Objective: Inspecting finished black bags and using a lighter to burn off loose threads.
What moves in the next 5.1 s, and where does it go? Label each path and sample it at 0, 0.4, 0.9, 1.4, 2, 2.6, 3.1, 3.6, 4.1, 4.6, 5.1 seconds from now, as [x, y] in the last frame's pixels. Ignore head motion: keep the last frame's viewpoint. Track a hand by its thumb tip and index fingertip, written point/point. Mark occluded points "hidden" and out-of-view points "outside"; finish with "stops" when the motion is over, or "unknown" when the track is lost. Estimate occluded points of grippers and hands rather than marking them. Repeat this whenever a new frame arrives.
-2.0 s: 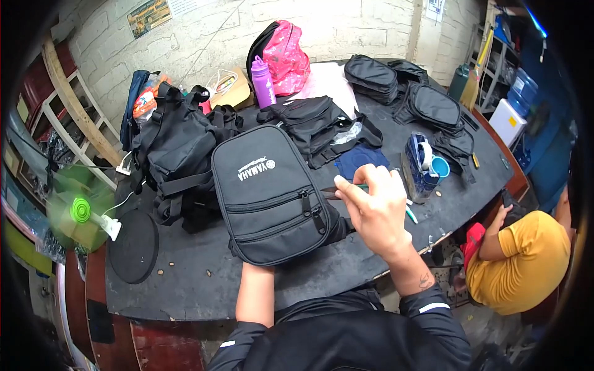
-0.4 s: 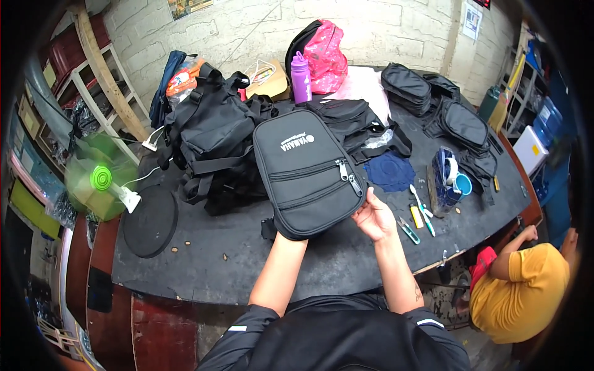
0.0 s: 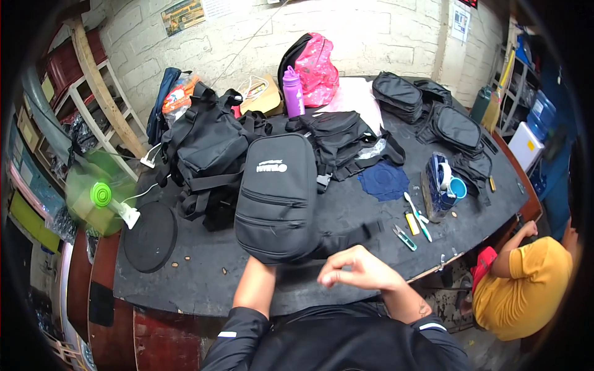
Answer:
black Yamaha leg bag: [301, 212] [299, 240] [303, 241] [297, 247] [296, 249] [308, 200] [324, 195] [334, 203] [321, 203] [334, 215] [347, 252]
right hand: [331, 270]/[330, 269] [348, 169]/[342, 178] [366, 188]/[337, 179] [365, 209]/[344, 199] [361, 214]/[340, 203] [360, 198]/[367, 172] [381, 147]/[337, 149] [408, 156]/[372, 148] [353, 170]/[348, 182] [341, 148]/[353, 170] [378, 161]/[364, 185]

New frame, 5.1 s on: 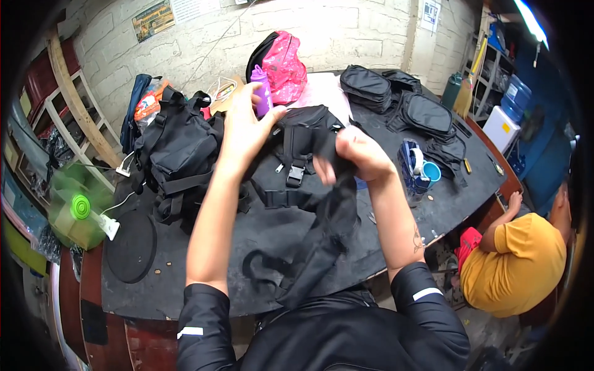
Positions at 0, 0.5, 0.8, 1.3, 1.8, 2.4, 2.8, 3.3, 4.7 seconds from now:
black Yamaha leg bag: [320, 237] [306, 238] [302, 229] [315, 227] [285, 237] [258, 228] [309, 220] [313, 213] [307, 202]
left hand: [278, 106]/[265, 90] [307, 171]/[294, 164] [300, 163]/[287, 164] [292, 190]/[279, 163] [299, 191]/[299, 178] [297, 203]/[294, 200] [297, 170]/[293, 168] [261, 181]/[282, 182] [271, 194]/[253, 166]
right hand: [341, 147]/[331, 172] [305, 177]/[320, 169] [313, 203]/[319, 193] [341, 171]/[338, 177] [321, 204]/[321, 201] [314, 209]/[309, 219] [297, 191]/[298, 183] [360, 196]/[334, 167] [348, 178]/[354, 143]

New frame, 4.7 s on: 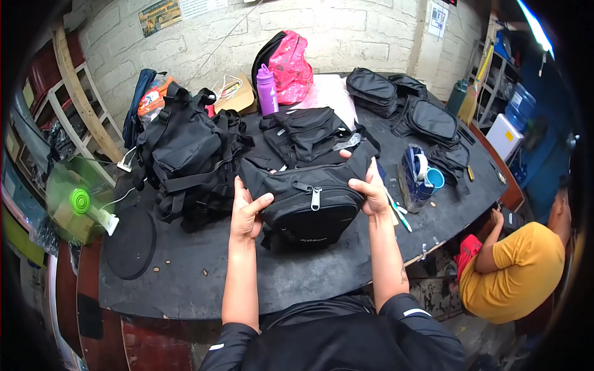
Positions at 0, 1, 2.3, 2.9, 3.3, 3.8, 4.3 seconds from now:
black Yamaha leg bag: [309, 206] [305, 211] [305, 232] [296, 232] [292, 233] [293, 235] [305, 230]
green thread snips: [386, 228] [386, 228] [386, 228] [381, 208] [378, 200] [318, 201] [357, 190]
left hand: [273, 197]/[255, 167] [267, 192]/[252, 169] [318, 178]/[317, 173] [295, 178]/[293, 185] [291, 179]/[290, 181] [299, 178]/[296, 181] [252, 167]/[259, 164]
right hand: [352, 182]/[358, 147] [333, 190]/[332, 183] [326, 172]/[327, 170] [378, 215]/[379, 211] [371, 204]/[370, 193] [323, 203]/[315, 186] [351, 190]/[348, 186]

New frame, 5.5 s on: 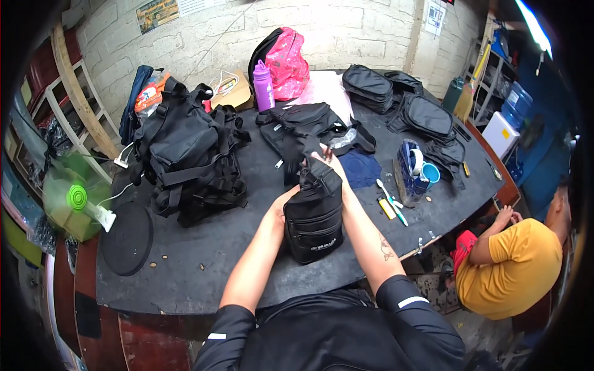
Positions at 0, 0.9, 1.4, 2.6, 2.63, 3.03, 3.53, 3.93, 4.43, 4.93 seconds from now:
black Yamaha leg bag: [314, 215] [300, 194] [307, 188] [314, 190] [315, 191] [310, 189] [309, 191] [303, 193] [312, 190] [304, 187]
green thread snips: [329, 152] [362, 157] [368, 158] [372, 157] [373, 157] [373, 171] [379, 161] [372, 162] [358, 158] [350, 155]
left hand: [291, 180]/[303, 184] [236, 157]/[243, 174] [236, 150]/[249, 147] [259, 153]/[261, 144] [269, 155]/[269, 142] [278, 149]/[270, 130] [263, 156]/[250, 131] [258, 149]/[251, 138] [266, 139]/[267, 138] [266, 142]/[254, 145]
right hand: [312, 158]/[314, 150] [356, 142]/[358, 149] [366, 139]/[364, 141] [363, 145]/[352, 139] [365, 147]/[354, 141] [370, 158]/[363, 159] [370, 141]/[368, 142] [362, 138]/[364, 150] [361, 133]/[356, 142] [359, 132]/[352, 139]

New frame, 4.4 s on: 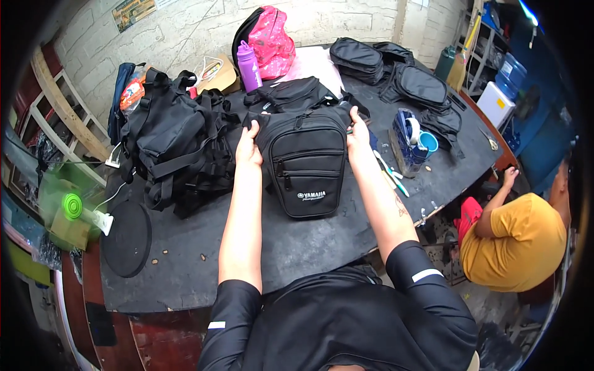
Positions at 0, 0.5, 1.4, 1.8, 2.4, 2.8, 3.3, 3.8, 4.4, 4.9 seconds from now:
black Yamaha leg bag: [306, 167] [298, 165] [315, 159] [310, 162] [312, 165] [305, 166] [306, 161] [311, 162] [295, 193] [294, 210]
green thread snips: [351, 130] [343, 128] [354, 161] [346, 163] [356, 166] [352, 139] [378, 127] hidden hidden [367, 164]
left hand: [254, 119]/[255, 117] [254, 121]/[242, 126] [299, 171]/[293, 175] [294, 172]/[293, 173] [284, 173]/[277, 170] [249, 128]/[271, 127] [237, 129]/[257, 120] [293, 97]/[298, 101] [232, 113]/[244, 97] [230, 155]/[236, 154]
right hand: [352, 104]/[348, 113] [350, 103]/[344, 111] [338, 164]/[346, 169] [339, 161]/[343, 172] [345, 160]/[344, 174] [356, 123]/[330, 125] [368, 115]/[367, 107] [300, 136]/[316, 137] [383, 105]/[383, 90] [354, 175]/[367, 155]

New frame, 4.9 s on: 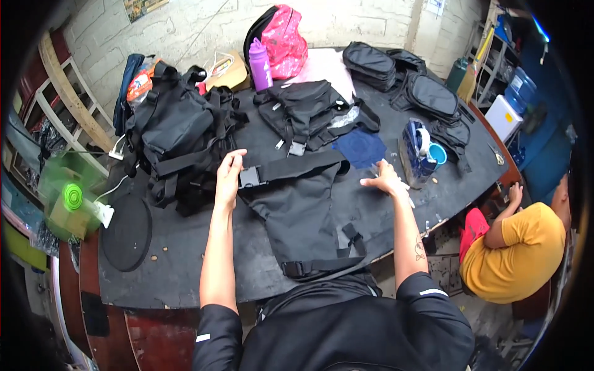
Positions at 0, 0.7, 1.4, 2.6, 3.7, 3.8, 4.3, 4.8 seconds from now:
black Yamaha leg bag: [302, 215] [308, 229] [305, 218] [317, 227] [308, 232] [310, 237] [308, 229] [305, 229]
yellow lighter: [396, 190] [396, 190] [396, 190] [396, 190] [396, 190] [396, 190] [394, 186] [394, 171]
left hand: [240, 155]/[247, 153] [252, 157]/[258, 159] [260, 178]/[247, 167] [299, 210]/[282, 151] [263, 184]/[248, 156] [305, 166]/[289, 140] [311, 150]/[299, 155] [297, 145]/[295, 150]
right hand: [364, 183]/[378, 163] [273, 200]/[272, 176] [336, 148]/[340, 134] [309, 188]/[301, 141] [326, 167]/[349, 138] [318, 168]/[340, 140] [394, 187]/[399, 182] [393, 173]/[399, 166]

